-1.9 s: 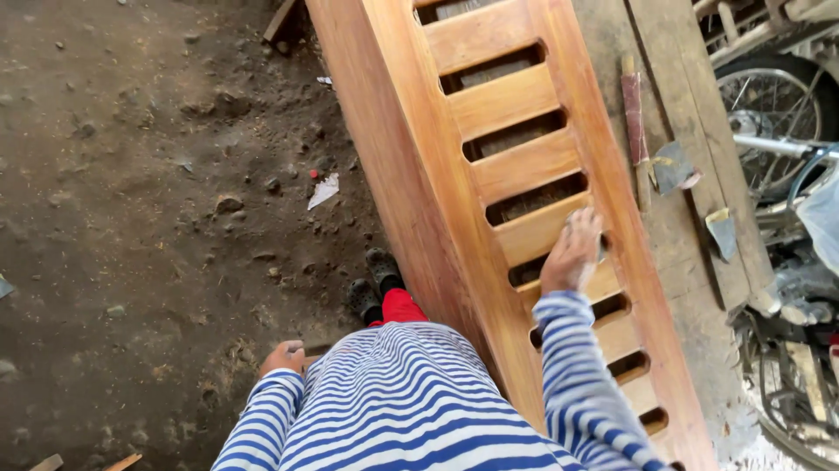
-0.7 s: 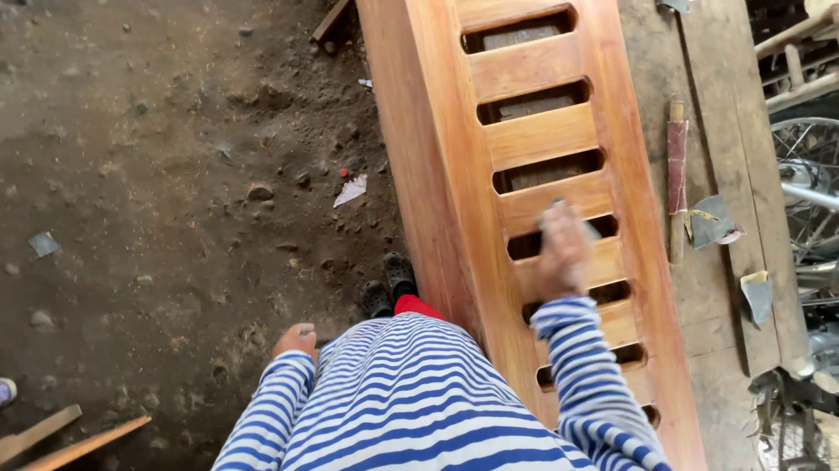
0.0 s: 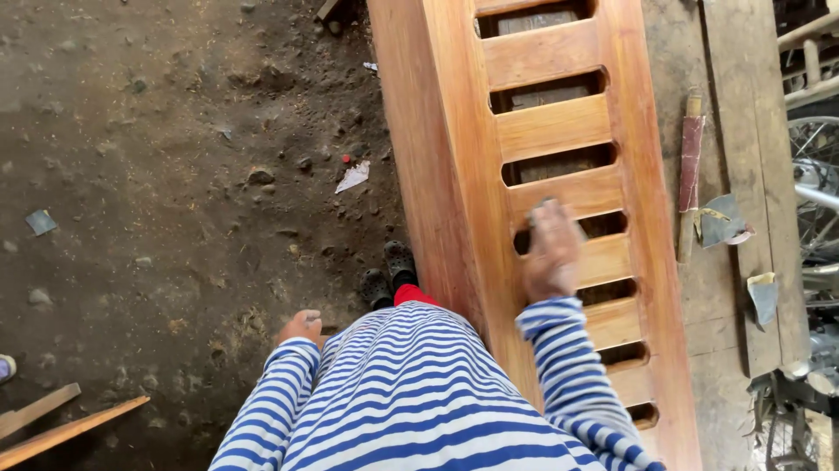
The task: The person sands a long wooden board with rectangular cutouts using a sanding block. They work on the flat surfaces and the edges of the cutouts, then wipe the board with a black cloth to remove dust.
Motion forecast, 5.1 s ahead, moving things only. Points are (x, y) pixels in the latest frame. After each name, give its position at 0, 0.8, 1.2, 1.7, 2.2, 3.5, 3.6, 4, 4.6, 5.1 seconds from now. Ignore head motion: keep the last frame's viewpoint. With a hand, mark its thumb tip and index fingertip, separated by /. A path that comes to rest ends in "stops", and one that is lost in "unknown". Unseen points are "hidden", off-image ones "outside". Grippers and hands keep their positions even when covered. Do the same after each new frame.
gray sandpaper sanding block: (553, 224) (501, 251) (492, 156) (502, 256) (472, 57) (460, 10) (466, 27) (483, 84) (493, 233) (461, 112)
left hand: (319, 322)/(317, 316) (328, 329)/(326, 324) (334, 332)/(334, 328) (326, 330)/(326, 327) (327, 344)/(325, 339) (294, 326)/(292, 323) (292, 311)/(290, 307) (272, 240)/(273, 238) (234, 128)/(238, 129) (365, 111)/(371, 104)
right hand: (538, 229)/(536, 209) (489, 265)/(479, 244) (472, 167)/(469, 145) (489, 270)/(481, 248) (455, 73)/(449, 52) (452, 29)/(440, 3) (457, 47)/(446, 22) (468, 106)/(463, 80) (477, 238)/(485, 221) (441, 121)/(446, 101)

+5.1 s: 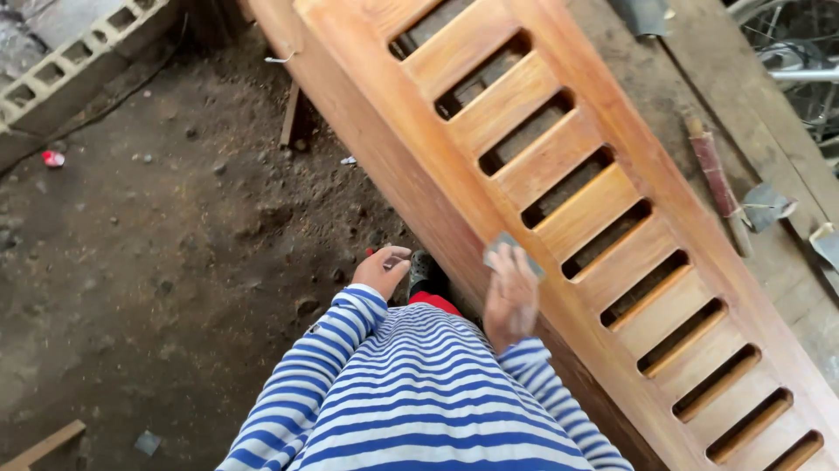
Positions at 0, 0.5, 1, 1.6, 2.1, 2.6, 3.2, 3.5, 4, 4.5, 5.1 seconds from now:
gray sandpaper sanding block: (513, 259) (477, 227) (458, 159) (520, 110) (465, 133) (467, 130) (516, 98) (451, 145) (489, 117) (423, 80) (481, 37)
left hand: (408, 266)/(407, 254) (477, 214)/(478, 211) (464, 173)/(484, 150) (522, 141)/(545, 112) (468, 166)/(493, 128) (478, 160)/(497, 129) (525, 124)/(541, 94) (464, 172)/(480, 138) (501, 143)/(516, 112) (440, 97)/(453, 74) (499, 62)/(509, 41)
right hand: (499, 274)/(494, 256) (500, 215)/(490, 200) (677, 167)/(695, 154) (678, 170)/(685, 171) (682, 168)/(684, 169) (686, 170)/(683, 170) (686, 171)/(683, 170) (685, 170)/(682, 169) (681, 172)/(678, 171) (685, 168)/(681, 169) (684, 175)/(679, 175)

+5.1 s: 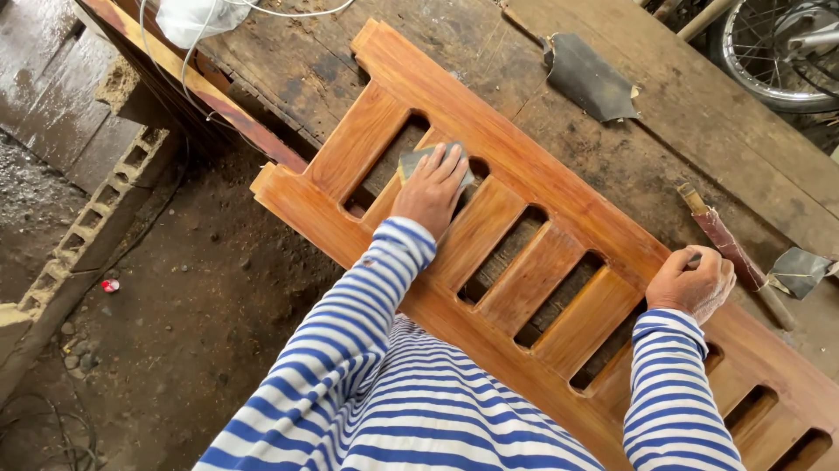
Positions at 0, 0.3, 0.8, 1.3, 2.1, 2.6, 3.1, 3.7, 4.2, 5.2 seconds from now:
gray sandpaper sanding block: (435, 167) (376, 241) (419, 163) (407, 198) (423, 178) (377, 239) (415, 165) (469, 236) (435, 272) (451, 309)
left hand: (460, 187)/(465, 164) (401, 259)/(408, 231) (446, 179)/(447, 155) (432, 218)/(438, 191) (446, 196)/(452, 169) (402, 259)/(411, 232) (441, 189)/(446, 162) (477, 264)/(500, 242) (448, 298)/(470, 274) (474, 327)/(481, 302)

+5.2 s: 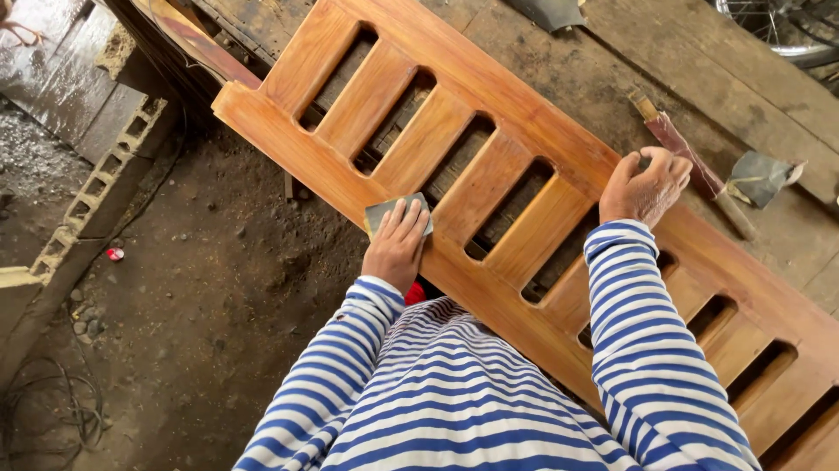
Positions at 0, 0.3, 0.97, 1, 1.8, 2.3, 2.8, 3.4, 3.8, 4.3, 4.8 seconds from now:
gray sandpaper sanding block: (399, 217) (431, 246) (538, 209) (534, 213) (521, 232) (531, 229) (492, 263) (537, 229) (494, 223) (475, 186) (432, 233)
left hand: (422, 237)/(427, 210) (452, 269)/(461, 244) (558, 239)/(569, 215) (552, 246)/(564, 221) (535, 263)/(551, 239) (541, 258)/(558, 239) (504, 291)/(523, 268) (548, 262)/(565, 242) (489, 254)/(512, 235) (489, 213)/(506, 193) (448, 258)/(465, 240)
right hand: (637, 161)/(641, 158) (635, 224)/(657, 205) (652, 249)/(688, 229) (652, 249)/(688, 229) (654, 252)/(689, 232) (654, 251)/(690, 231) (655, 250)/(689, 232) (654, 254)/(689, 233) (653, 252)/(687, 232) (666, 250)/(694, 231) (666, 252)/(692, 233)

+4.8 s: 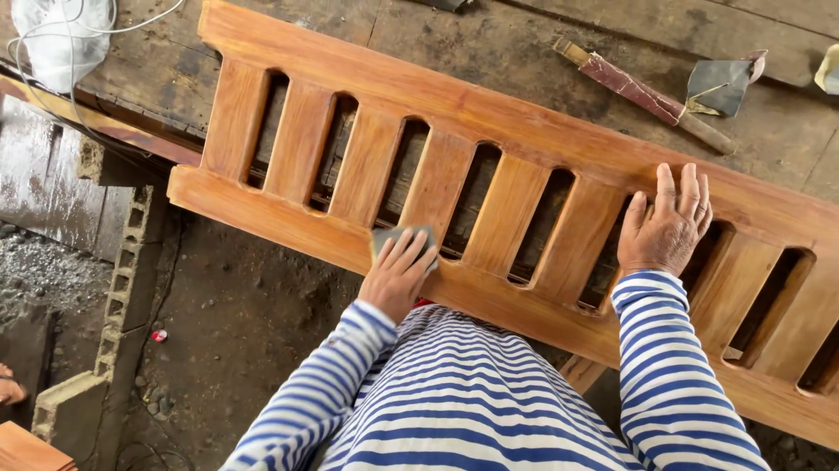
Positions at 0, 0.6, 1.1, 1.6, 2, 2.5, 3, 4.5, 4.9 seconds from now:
gray sandpaper sanding block: (404, 247) (434, 201) (376, 201) (430, 145) (575, 162) (341, 90) (547, 149) (289, 173) (314, 188)
left hand: (427, 267)/(438, 244) (453, 224)/(467, 202) (384, 228)/(386, 203) (456, 166)/(465, 143) (590, 187)/(621, 162) (378, 92)/(374, 67) (556, 181)/(581, 161) (316, 190)/(299, 173) (299, 197)/(302, 220)
right hand: (641, 195)/(662, 168) (642, 198)/(663, 170) (641, 195)/(663, 167) (641, 194)/(661, 167) (646, 192)/(665, 166) (640, 195)/(662, 165) (645, 194)/(662, 167) (596, 354)/(635, 329) (809, 431)/outside

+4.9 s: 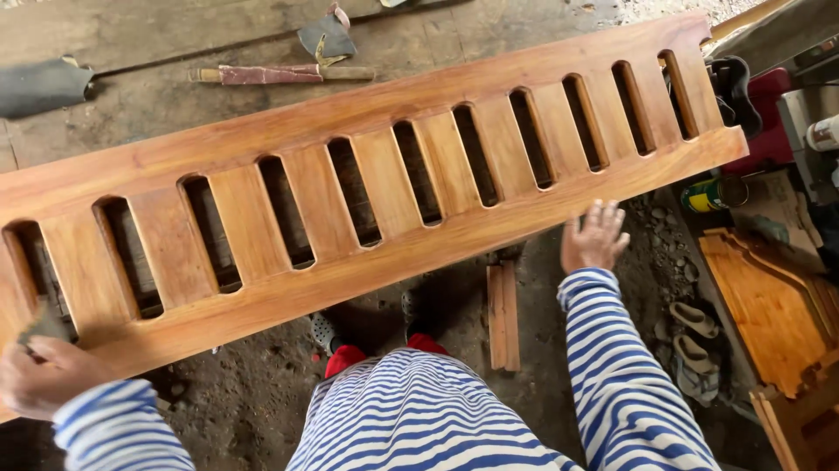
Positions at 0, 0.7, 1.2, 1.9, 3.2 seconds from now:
gray sandpaper sanding block: (46, 327) (323, 339) (340, 343) (278, 177) hidden
left hand: (32, 347)/(52, 365) (304, 345)/(304, 341) (321, 348)/(320, 349) (251, 182)/(252, 198) (514, 246)/(494, 207)
right hand: (569, 213)/(594, 199) (537, 220)/(556, 183) (564, 167)/(589, 146) (476, 303)/(475, 272) (505, 453)/(507, 449)

